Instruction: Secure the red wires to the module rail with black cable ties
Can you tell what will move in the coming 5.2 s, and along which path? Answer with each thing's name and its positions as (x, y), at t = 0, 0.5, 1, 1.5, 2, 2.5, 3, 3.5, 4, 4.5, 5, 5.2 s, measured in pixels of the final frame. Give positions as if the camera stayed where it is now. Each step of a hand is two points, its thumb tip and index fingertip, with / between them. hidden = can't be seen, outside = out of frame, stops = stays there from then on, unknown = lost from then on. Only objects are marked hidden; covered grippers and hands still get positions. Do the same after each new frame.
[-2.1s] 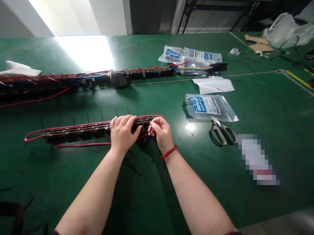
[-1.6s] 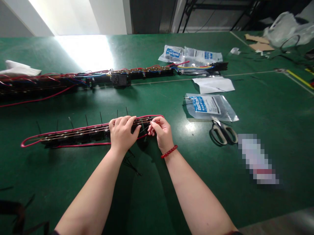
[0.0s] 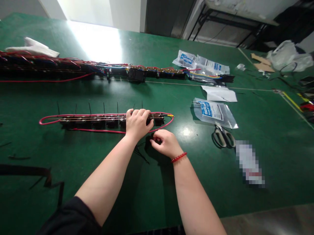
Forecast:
right hand: (152, 140)/(156, 142) (178, 118)/(176, 118) (178, 112)/(171, 112) (168, 117)/(167, 112) (161, 124)/(165, 113) (161, 121)/(163, 113) (161, 121)/(163, 114) (161, 121)/(163, 115) (161, 122)/(163, 114) (161, 122)/(163, 113) (161, 121)/(163, 114) (171, 116)/(169, 117)

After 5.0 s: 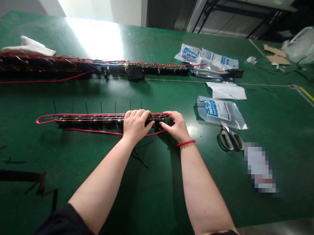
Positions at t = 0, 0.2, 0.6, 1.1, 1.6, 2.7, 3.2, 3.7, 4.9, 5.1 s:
black cable tie: (144, 144) (144, 144) (144, 144) (145, 144) (155, 136) (163, 111) (165, 106) (162, 107) stops
right hand: (161, 122)/(163, 114) (171, 117)/(169, 118) (158, 138)/(158, 138) (154, 141)/(151, 142) (163, 131)/(164, 132) (169, 112)/(169, 112) (168, 112)/(168, 112) (166, 112)/(166, 110) stops

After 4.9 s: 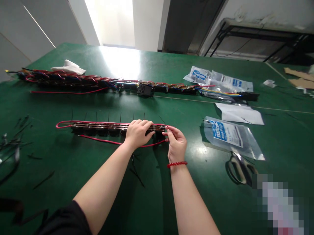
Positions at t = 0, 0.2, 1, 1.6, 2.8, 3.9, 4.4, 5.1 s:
black cable tie: (163, 123) (163, 124) (161, 130) (161, 130) (157, 131) (156, 131) (157, 131) (158, 132)
left hand: (154, 132)/(153, 125) (154, 131)/(153, 124) (154, 130)/(153, 124) (154, 130)/(153, 124) (154, 130)/(154, 122) (154, 132)/(156, 118) (155, 131)/(157, 125) (157, 129)/(157, 127)
right hand: (168, 129)/(168, 126) (167, 130)/(167, 127) (166, 129)/(166, 129) (167, 130)/(169, 130) (161, 132)/(162, 132) (157, 134)/(155, 133) (159, 133)/(156, 131) (164, 134)/(160, 131)

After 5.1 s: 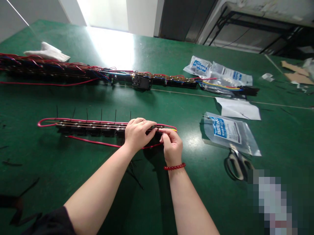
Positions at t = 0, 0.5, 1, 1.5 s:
right hand: (164, 133)/(159, 130) (175, 128)/(173, 122) (165, 130)/(165, 126) (157, 133)/(161, 125)

